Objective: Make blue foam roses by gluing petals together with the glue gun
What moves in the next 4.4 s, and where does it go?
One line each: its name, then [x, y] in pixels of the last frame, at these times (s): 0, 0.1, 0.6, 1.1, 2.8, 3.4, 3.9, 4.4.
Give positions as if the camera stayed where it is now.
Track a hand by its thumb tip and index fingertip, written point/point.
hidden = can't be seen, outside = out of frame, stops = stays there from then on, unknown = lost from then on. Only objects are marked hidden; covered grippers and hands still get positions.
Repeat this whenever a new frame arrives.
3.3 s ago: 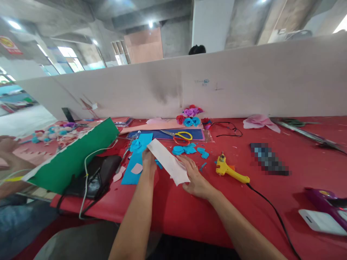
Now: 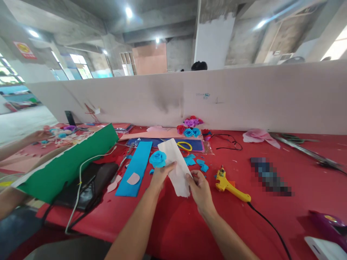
pale pink paper sheet: [177, 166] [176, 166] [163, 159] [159, 156] [155, 158] [161, 158] [164, 160] [169, 162]
red and yellow scissors: [179, 145] [179, 145] [179, 145] [179, 145] hidden [186, 199] [190, 205] [191, 203]
blue foam rose: [158, 159] [159, 160] [148, 157] hidden [137, 157] [142, 154] [145, 154] [150, 154]
left hand: [176, 162]/[173, 159] [175, 162]/[172, 158] [164, 156]/[163, 156] unknown
right hand: [187, 174]/[189, 177] [187, 174]/[189, 177] [176, 171]/[178, 174] [175, 169]/[175, 172] unknown

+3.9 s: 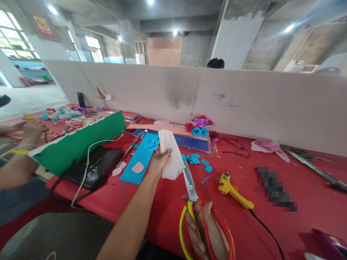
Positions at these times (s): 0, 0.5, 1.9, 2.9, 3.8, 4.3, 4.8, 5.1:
pale pink paper sheet: [171, 154] [176, 157] [184, 165] [188, 171] [173, 157] [182, 159] [188, 166] [188, 166]
red and yellow scissors: [194, 201] [195, 200] [201, 190] [207, 177] [188, 155] [194, 158] [202, 163] [208, 166]
blue foam rose: [153, 145] [158, 146] [167, 148] [174, 152] [156, 144] [159, 145] [131, 125] [175, 141]
left hand: [172, 149]/[171, 149] [177, 152]/[177, 152] [190, 164]/[187, 158] [195, 169]/[194, 165] [170, 146]/[171, 151] [171, 149]/[170, 151] [142, 135]/[140, 134] [182, 147]/[180, 155]
right hand: [207, 201]/[185, 200] [210, 200]/[187, 201] [213, 188]/[197, 200] [214, 175]/[202, 188] [187, 157]/[187, 159] [194, 158]/[193, 160] [197, 159]/[198, 162] [193, 160]/[192, 163]

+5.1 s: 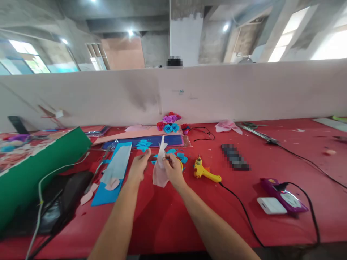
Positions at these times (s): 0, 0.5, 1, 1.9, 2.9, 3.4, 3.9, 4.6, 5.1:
pale pink paper sheet: [160, 165] [161, 169] [162, 171] [160, 168] [150, 156] [159, 156] [174, 161] [163, 174] [161, 176]
blue foam rose: [144, 145] [136, 151] [139, 151] [135, 151] [124, 151] [135, 148] [141, 151] [136, 151] [132, 151]
left hand: [151, 149]/[152, 157] [158, 153]/[156, 156] [153, 150]/[156, 160] [156, 154]/[154, 156] [142, 150]/[142, 153] [156, 159]/[154, 155] [159, 157]/[162, 153] [159, 156]/[158, 155] [157, 155]/[154, 153]
right hand: [164, 158]/[164, 160] [165, 162]/[166, 164] [162, 168]/[164, 170] [160, 161]/[161, 164] [163, 163]/[160, 162] [170, 152]/[160, 160] [168, 155]/[165, 155] [154, 171]/[154, 172] [152, 172]/[154, 177]

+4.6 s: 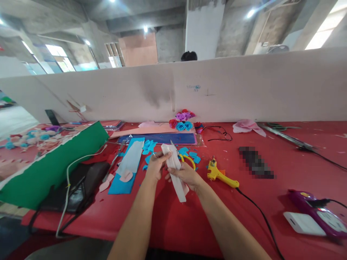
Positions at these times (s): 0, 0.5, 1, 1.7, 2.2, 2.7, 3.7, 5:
pale pink paper sheet: [175, 172] [173, 174] [173, 174] [192, 194] [202, 215] [203, 207] [205, 194] [203, 197]
blue foam rose: [149, 147] [145, 146] [149, 146] [166, 153] [176, 162] [178, 151] [185, 155] [191, 156]
left hand: [172, 154]/[170, 152] [169, 152]/[166, 151] [170, 153]/[166, 154] [182, 169]/[179, 166] [192, 183]/[190, 183] [177, 159]/[180, 161] [183, 166]/[186, 167] [187, 168]/[184, 167]
right hand: [167, 169]/[166, 170] [165, 169]/[166, 174] [164, 171]/[166, 174] [196, 200]/[194, 209] [205, 214]/[204, 200] unknown

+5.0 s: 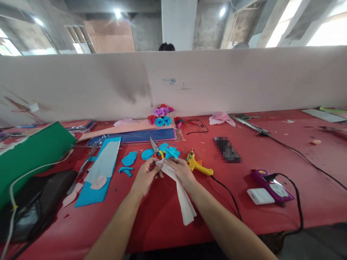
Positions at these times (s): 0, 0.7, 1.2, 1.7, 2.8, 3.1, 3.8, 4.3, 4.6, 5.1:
pale pink paper sheet: [181, 191] [179, 191] [178, 191] [178, 193] [177, 192] [177, 193] [174, 191] [175, 192] [175, 191] [174, 195]

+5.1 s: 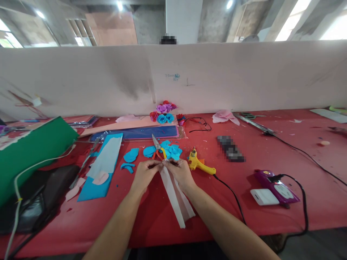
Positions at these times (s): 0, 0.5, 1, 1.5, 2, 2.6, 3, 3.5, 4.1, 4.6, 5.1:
pale pink paper sheet: [176, 194] [179, 192] [178, 192] [177, 193] [177, 194] [177, 193] [175, 193] [176, 192] [177, 192] [170, 178] [169, 145]
blue foam rose: [172, 152] [172, 152] [172, 152] [172, 152] [173, 152] [171, 153] [171, 153] [169, 152] [171, 152] [161, 148] [141, 138]
left hand: [164, 164]/[165, 162] [163, 166]/[163, 167] [164, 165]/[164, 165] [163, 167]/[164, 165] [165, 168]/[166, 166] [164, 169]/[164, 168] [164, 168]/[165, 168] [164, 170]/[163, 169] [164, 169]/[164, 168] [158, 164]/[157, 162] [152, 148]/[150, 147]
right hand: [164, 161]/[163, 162] [163, 162]/[163, 164] [164, 161]/[163, 163] [164, 161]/[163, 163] [163, 163]/[163, 164] [163, 163]/[163, 166] [163, 162]/[162, 164] [163, 163]/[161, 164] [163, 163]/[161, 164] [170, 154]/[166, 155] [155, 159]/[156, 153]

